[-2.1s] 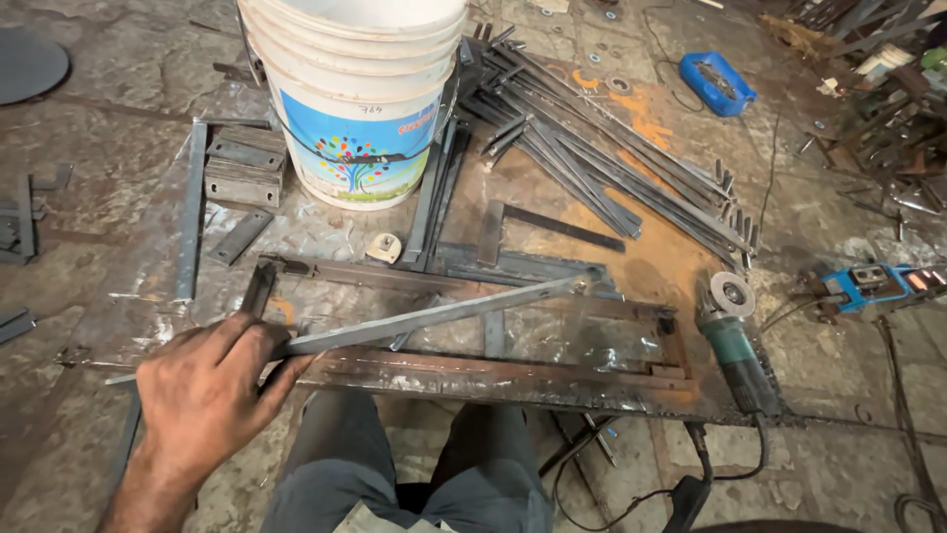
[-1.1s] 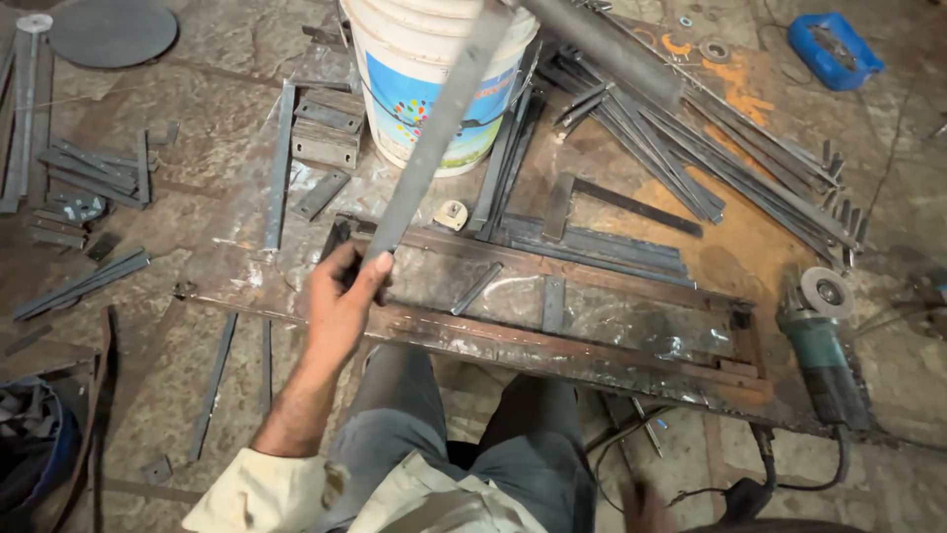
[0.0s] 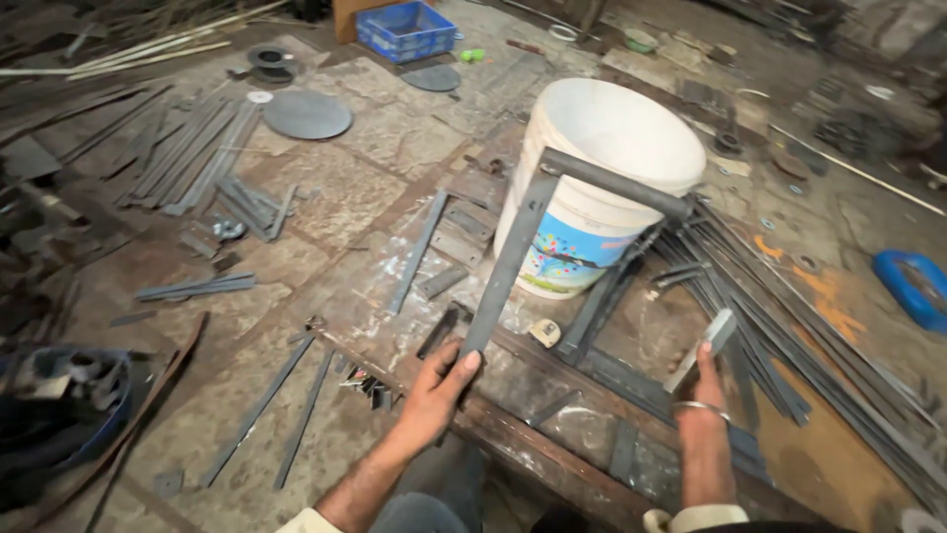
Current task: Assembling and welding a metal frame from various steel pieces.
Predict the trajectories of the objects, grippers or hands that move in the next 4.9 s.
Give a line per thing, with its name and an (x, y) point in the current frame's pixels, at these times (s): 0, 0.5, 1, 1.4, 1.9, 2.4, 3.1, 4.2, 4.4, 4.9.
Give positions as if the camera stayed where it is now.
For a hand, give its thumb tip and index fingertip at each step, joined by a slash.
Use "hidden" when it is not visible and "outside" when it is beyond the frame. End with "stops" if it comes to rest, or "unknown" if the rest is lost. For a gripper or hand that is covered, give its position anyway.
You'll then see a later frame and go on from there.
L-shaped steel bar with welded rod: (507, 266) (587, 320) (595, 353) (594, 361) (593, 365) (581, 363) (578, 359) (343, 391) (344, 391) (347, 404)
steel try square: (719, 333) (941, 429) outside outside outside outside outside (555, 415) (535, 415) (525, 394)
left hand: (476, 358)/(480, 363) (537, 404)/(529, 416) (540, 428)/(536, 431) (542, 432)/(543, 431) (540, 436)/(539, 437) (535, 435)/(536, 439) (530, 430)/(529, 434) (333, 419)/(320, 443) (341, 408)/(330, 430) (342, 374)/(338, 386)
right hand: (704, 346)/(699, 345) (638, 369)/(674, 352) (639, 381)/(679, 366) (645, 391)/(684, 375) (646, 393)/(684, 377) (638, 391)/(677, 372) (635, 385)/(675, 364) (621, 498)/(640, 486) (609, 506)/(630, 493) (603, 495)/(625, 484)

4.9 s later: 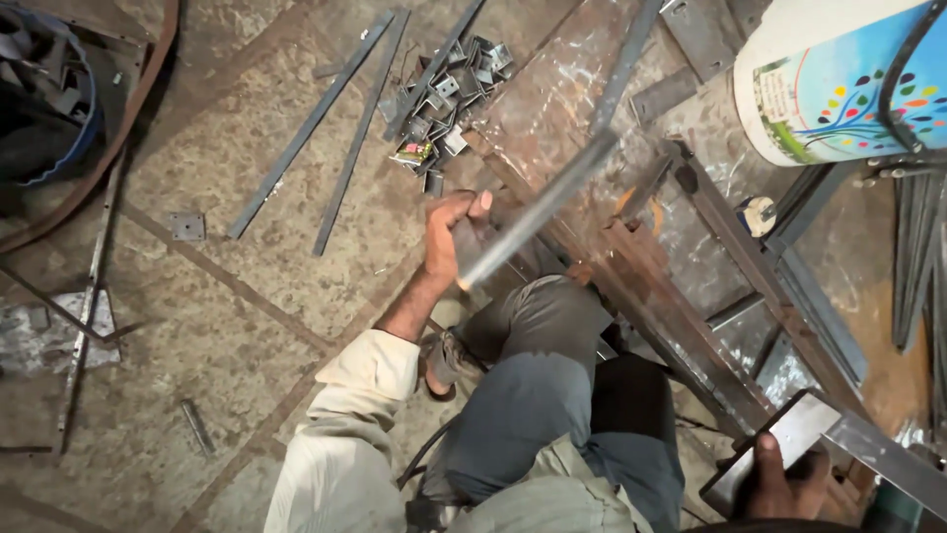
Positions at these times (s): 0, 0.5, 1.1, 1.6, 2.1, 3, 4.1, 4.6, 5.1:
L-shaped steel bar with welded rod: (485, 244) (425, 217) (935, 490) outside outside outside outside outside (864, 524)
steel try square: (840, 429) (842, 402) outside outside outside outside outside outside (842, 391)
left hand: (485, 207)/(473, 214) (431, 225)/(420, 234) (667, 396)/(644, 316) outside/(771, 412) outside/(803, 457) outside outside/(843, 520) outside/(808, 476) (654, 413)/(633, 399)
right hand: (765, 437)/(791, 429) (765, 419)/(794, 407) (866, 475)/(937, 442) outside outside outside outside outside (803, 411)/(814, 392)

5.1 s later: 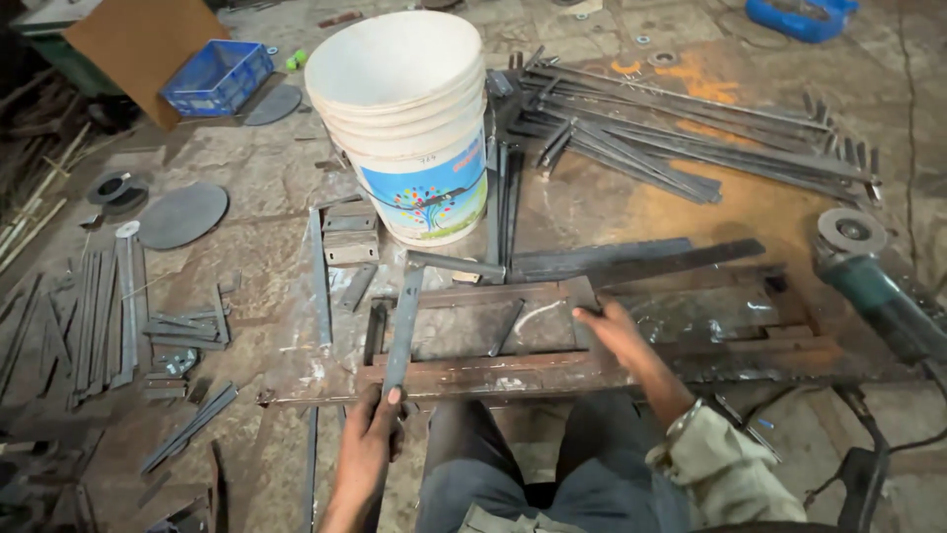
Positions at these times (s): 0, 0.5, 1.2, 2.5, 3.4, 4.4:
L-shaped steel bar with welded rod: (402, 333) (475, 289) (525, 255) (631, 124) (627, 188) (627, 188)
steel try square: (595, 278) (628, 288) (611, 276) (611, 276) (611, 276) (601, 315)
left hand: (397, 393)/(403, 400) (465, 341)/(469, 344) (514, 266)/(520, 267) (534, 349)/(522, 321) (521, 326)/(503, 315) (305, 329)/(325, 341)
right hand: (575, 308)/(583, 295) (597, 315)/(628, 315) (542, 364)/(539, 347) (667, 164)/(679, 160) (598, 301)/(622, 284) (600, 351)/(620, 343)

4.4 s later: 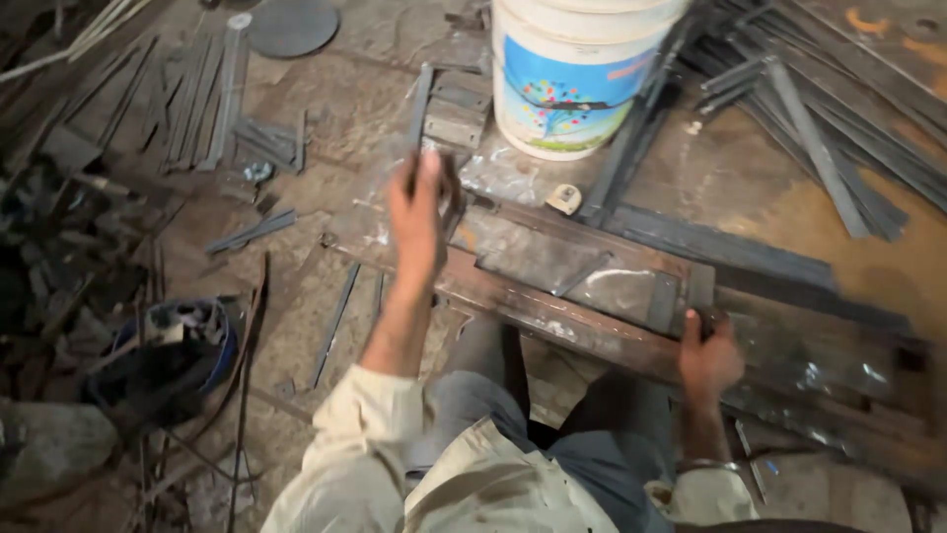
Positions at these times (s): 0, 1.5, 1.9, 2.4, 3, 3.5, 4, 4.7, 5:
steel try square: (713, 281) (751, 234) (726, 181) (744, 176) (737, 170) stops
flat steel strip: hidden hidden hidden hidden (723, 259) (723, 259) (725, 256) (724, 258) (716, 239)
left hand: (424, 158)/(437, 179) (573, 282)/(558, 279) (575, 289)/(561, 287) (570, 298)/(555, 290) (568, 294)/(553, 288) (573, 290)/(557, 287) (578, 293)/(567, 289) (573, 292)/(564, 286) (570, 292)/(562, 284)
right hand: (691, 316)/(717, 319) (702, 274)/(733, 274) (677, 204)/(712, 211) (682, 178)/(724, 184) (711, 260)/(744, 244) (726, 268)/(750, 258) (731, 266)/(759, 255) (724, 270)/(745, 265) (728, 263)/(742, 264)

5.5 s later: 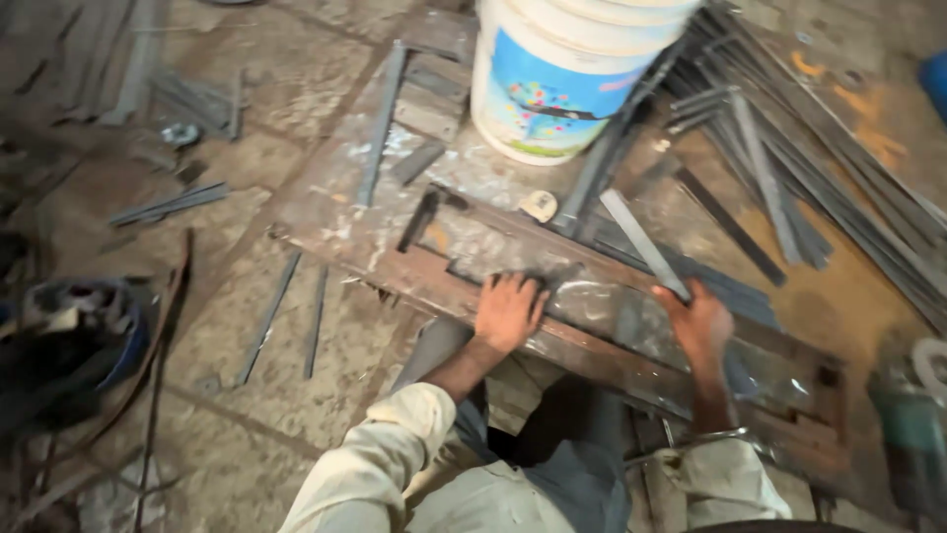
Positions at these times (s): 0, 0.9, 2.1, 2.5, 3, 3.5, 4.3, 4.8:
short round steel rod: (562, 277) (576, 289) (561, 223) (556, 258) (502, 283) (523, 288) (531, 326) (541, 330)
left hand: (545, 294)/(533, 287) (564, 307)/(550, 291) (549, 216)/(571, 236) (549, 272)/(546, 279) (503, 294)/(497, 305) (521, 303)/(520, 312) (523, 343)/(516, 329) (525, 342)/(529, 321)
right hand: (656, 288)/(682, 294) (656, 338)/(680, 333) (647, 356)/(653, 352) (655, 340)/(657, 339) unknown

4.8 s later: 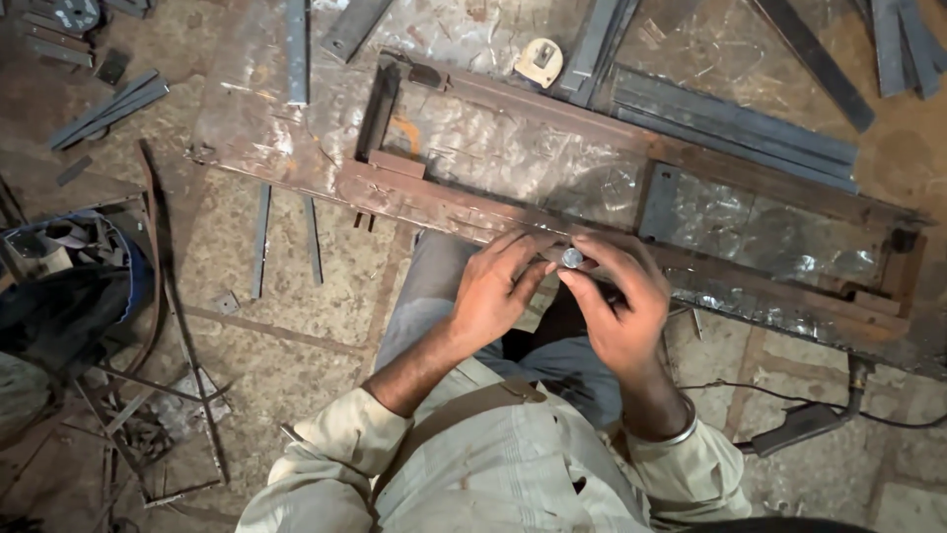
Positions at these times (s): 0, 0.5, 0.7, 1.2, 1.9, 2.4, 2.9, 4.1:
short round steel rod: (571, 258) (577, 251) (581, 275) (584, 279) (583, 243) (582, 251) (592, 269) (402, 100)
left hand: (548, 266)/(552, 238) (563, 289)/(567, 263) (567, 312)/(585, 288) (570, 321)/(589, 293) (540, 284)/(570, 285) (566, 328)/(566, 285) (565, 360)/(580, 303) (394, 135)/(379, 137)
right hand: (565, 269)/(581, 240) (592, 256)/(609, 232) (602, 264)/(614, 232) (608, 266)/(606, 233) (605, 225)/(590, 209) (606, 234)/(591, 218) (613, 245)/(601, 229) (632, 226)/(659, 212)

